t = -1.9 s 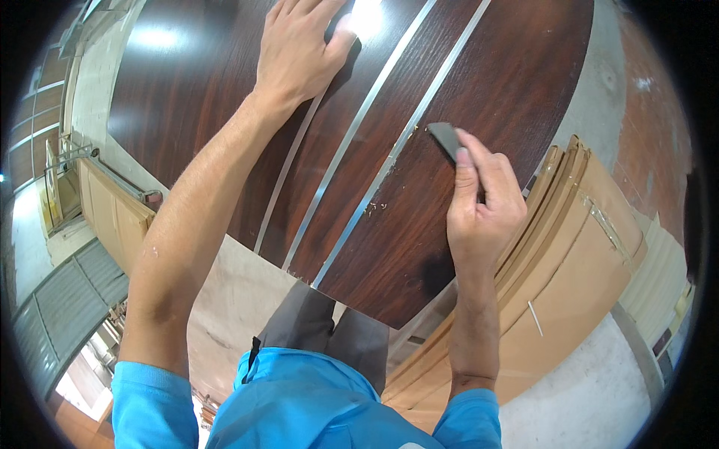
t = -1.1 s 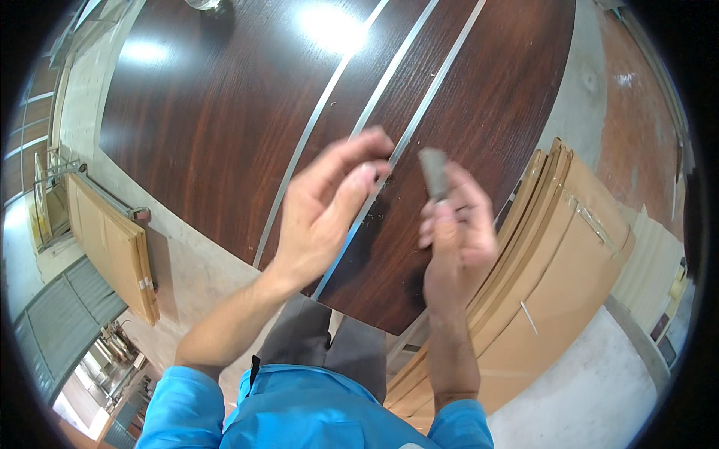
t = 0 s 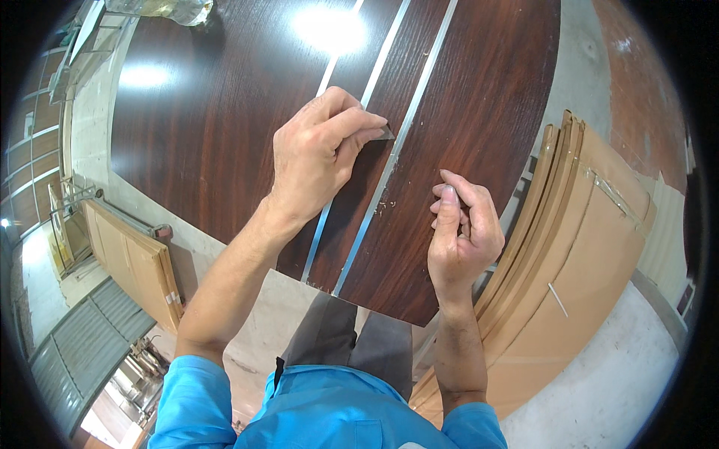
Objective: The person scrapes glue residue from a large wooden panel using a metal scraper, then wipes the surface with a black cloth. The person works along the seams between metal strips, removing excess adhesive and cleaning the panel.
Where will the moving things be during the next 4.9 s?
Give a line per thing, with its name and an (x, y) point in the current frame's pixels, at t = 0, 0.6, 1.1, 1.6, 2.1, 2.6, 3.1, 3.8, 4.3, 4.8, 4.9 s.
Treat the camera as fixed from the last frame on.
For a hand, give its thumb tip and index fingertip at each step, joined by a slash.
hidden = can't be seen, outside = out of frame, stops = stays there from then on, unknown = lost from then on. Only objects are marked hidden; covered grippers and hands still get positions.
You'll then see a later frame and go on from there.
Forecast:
flat metal scraper blade: (382, 132) (384, 139) (384, 136) (386, 145) (402, 217) (529, 296) (519, 244) outside outside stops
left hand: (373, 129)/(377, 125) (373, 133)/(380, 129) (370, 129)/(377, 131) (372, 136)/(386, 135) (387, 216)/(388, 209) (498, 187)/(508, 125) (381, 15)/outside outside outside outside outside
right hand: (444, 191)/(444, 174) (446, 193)/(444, 175) (449, 194)/(445, 174) (449, 194)/(447, 176) (382, 261)/(410, 184) (530, 288)/(521, 269) (520, 239)/(511, 236) outside outside stops

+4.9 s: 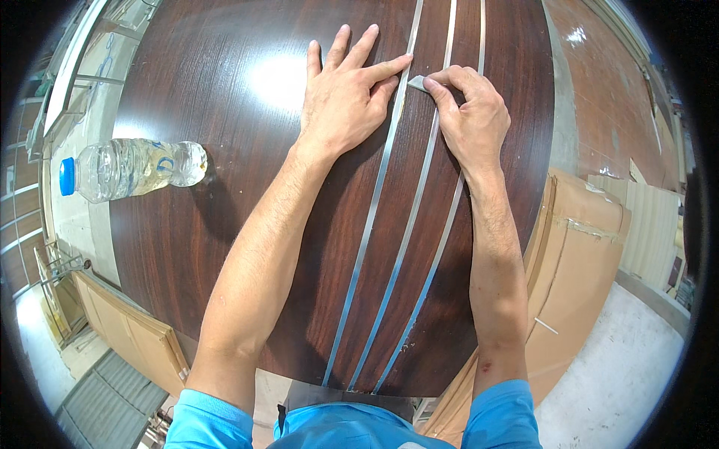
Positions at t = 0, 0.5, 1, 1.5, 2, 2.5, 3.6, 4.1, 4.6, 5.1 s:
flat metal scraper blade: (420, 83) (420, 84) (416, 97) (412, 107) (420, 86) (418, 85) (410, 122) (445, 75) stops
right hand: (429, 83)/(432, 84) (428, 83)/(432, 85) (425, 94)/(427, 96) (421, 106)/(423, 108) (428, 89)/(432, 90) (428, 84)/(429, 85) (423, 109)/(423, 108) (457, 79)/(454, 78) stops

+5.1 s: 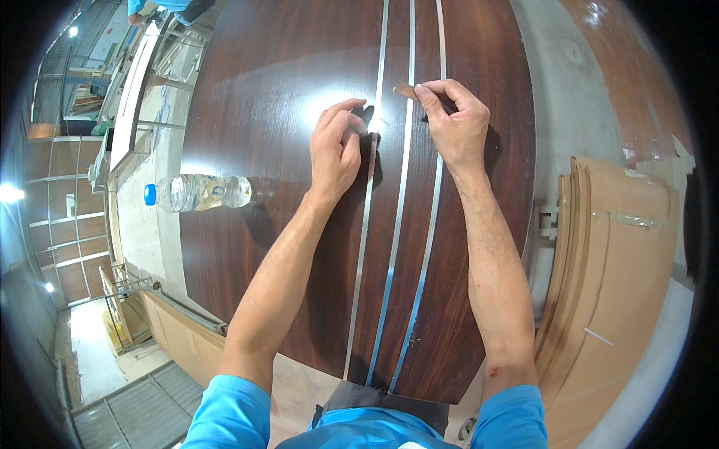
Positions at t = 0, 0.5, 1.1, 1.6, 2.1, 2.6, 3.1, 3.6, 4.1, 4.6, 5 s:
flat metal scraper blade: (408, 92) (432, 91) (428, 107) (435, 99) (407, 116) (402, 109) (404, 119) (407, 110) stops
left hand: (348, 130)/(362, 124) (325, 273)/(330, 253) (224, 330)/(238, 329) (379, 137)/(364, 102) (356, 135)/(358, 110) (333, 132)/(339, 115) (336, 132)/(344, 115) (340, 132)/(346, 116) (361, 135)/(364, 111) stops
right hand: (419, 90)/(420, 90) (440, 85)/(441, 86) (441, 108)/(439, 102) (443, 108)/(445, 103) (421, 114)/(418, 109) (413, 106)/(408, 103) (416, 113)/(407, 113) (420, 106)/(411, 104) stops

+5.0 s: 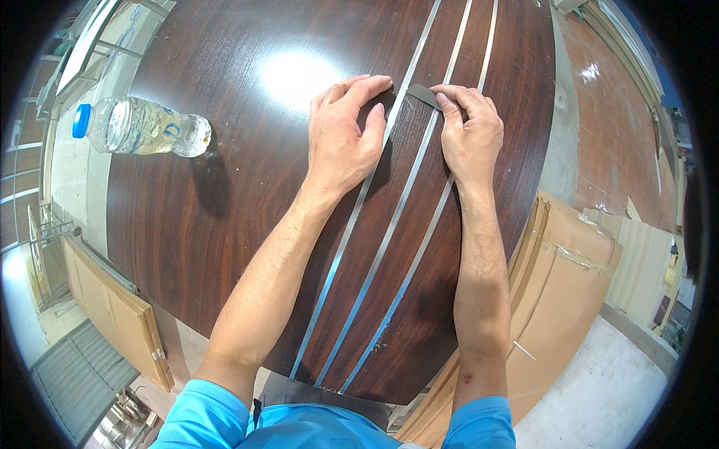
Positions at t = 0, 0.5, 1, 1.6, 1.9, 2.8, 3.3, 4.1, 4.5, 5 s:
flat metal scraper blade: (425, 95) (423, 101) (420, 107) (415, 118) (414, 115) (413, 121) (416, 116) (461, 93) (456, 92) (451, 92)
right hand: (440, 96)/(434, 93) (439, 100)/(432, 96) (437, 105)/(428, 101) (431, 112)/(423, 109) (430, 113)/(422, 110) (430, 117)/(420, 116) (434, 113)/(424, 111) (474, 99)/(466, 93) (469, 95)/(462, 89) (463, 97)/(457, 92)

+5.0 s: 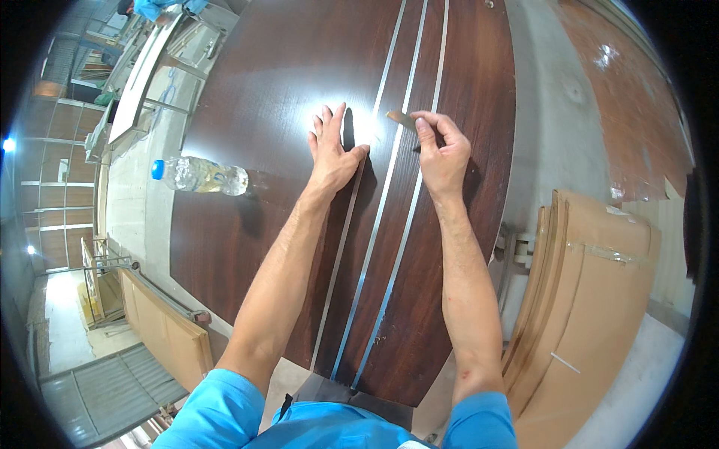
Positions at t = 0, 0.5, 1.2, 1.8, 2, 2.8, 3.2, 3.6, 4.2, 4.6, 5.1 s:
flat metal scraper blade: (403, 120) (402, 121) (414, 113) (425, 120) (422, 127) (457, 145) hidden hidden hidden hidden hidden
left hand: (367, 150)/(340, 106) (363, 136)/(335, 100) (367, 140)/(337, 103) (377, 131)/(335, 97) (379, 130)/(339, 93) (339, 112)/(346, 113) (350, 110)/(354, 112) (381, 131)/(365, 93) (381, 137)/(365, 93) (377, 133)/(359, 95) (370, 138)/(354, 98)
right hand: (418, 120)/(415, 117) (417, 120)/(413, 116) (425, 118)/(422, 117) (436, 118)/(440, 116) (438, 124)/(442, 117) (377, 114)/(387, 114) (375, 131)/(389, 126) (383, 131)/(394, 128) (391, 103)/(400, 101) (396, 94)/(404, 92) (378, 108)/(387, 103)

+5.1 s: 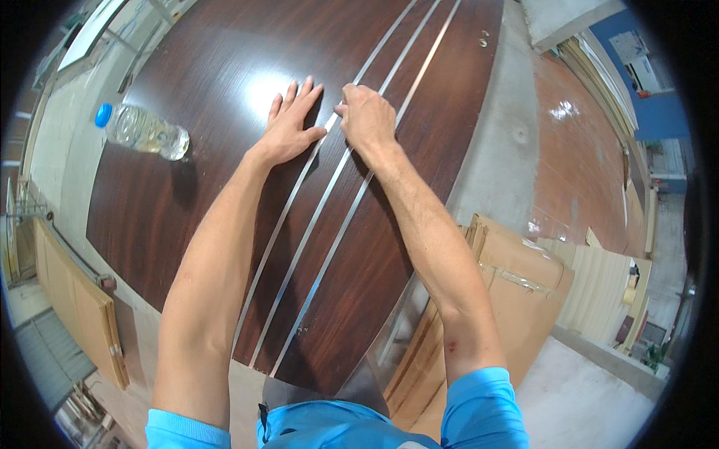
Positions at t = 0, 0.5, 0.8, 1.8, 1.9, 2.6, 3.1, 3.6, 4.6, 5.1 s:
flat metal scraper blade: hidden (370, 141) (373, 145) (354, 152) (391, 162) (531, 215) (517, 226) (546, 197) (552, 71) (575, 85)
clear plastic bottle with blue cap: (144, 131) (144, 131) (144, 131) (144, 131) (144, 131) (147, 126) outside outside outside outside
left hand: (322, 129)/(319, 86) (295, 105)/(294, 83) (286, 96)/(284, 88) (254, 116)/(250, 112) (263, 121)/(256, 115) (174, 122)/(147, 136) (300, 10)/(267, 9) outside outside outside
right hand: (340, 104)/(351, 102) (366, 150)/(381, 142) (361, 149)/(378, 139) (347, 159)/(351, 153) (354, 157)/(357, 151) (531, 201)/(525, 202) (513, 216)/(512, 219) (543, 191)/(543, 193) (549, 67)/(549, 69) (568, 78)/(570, 80)

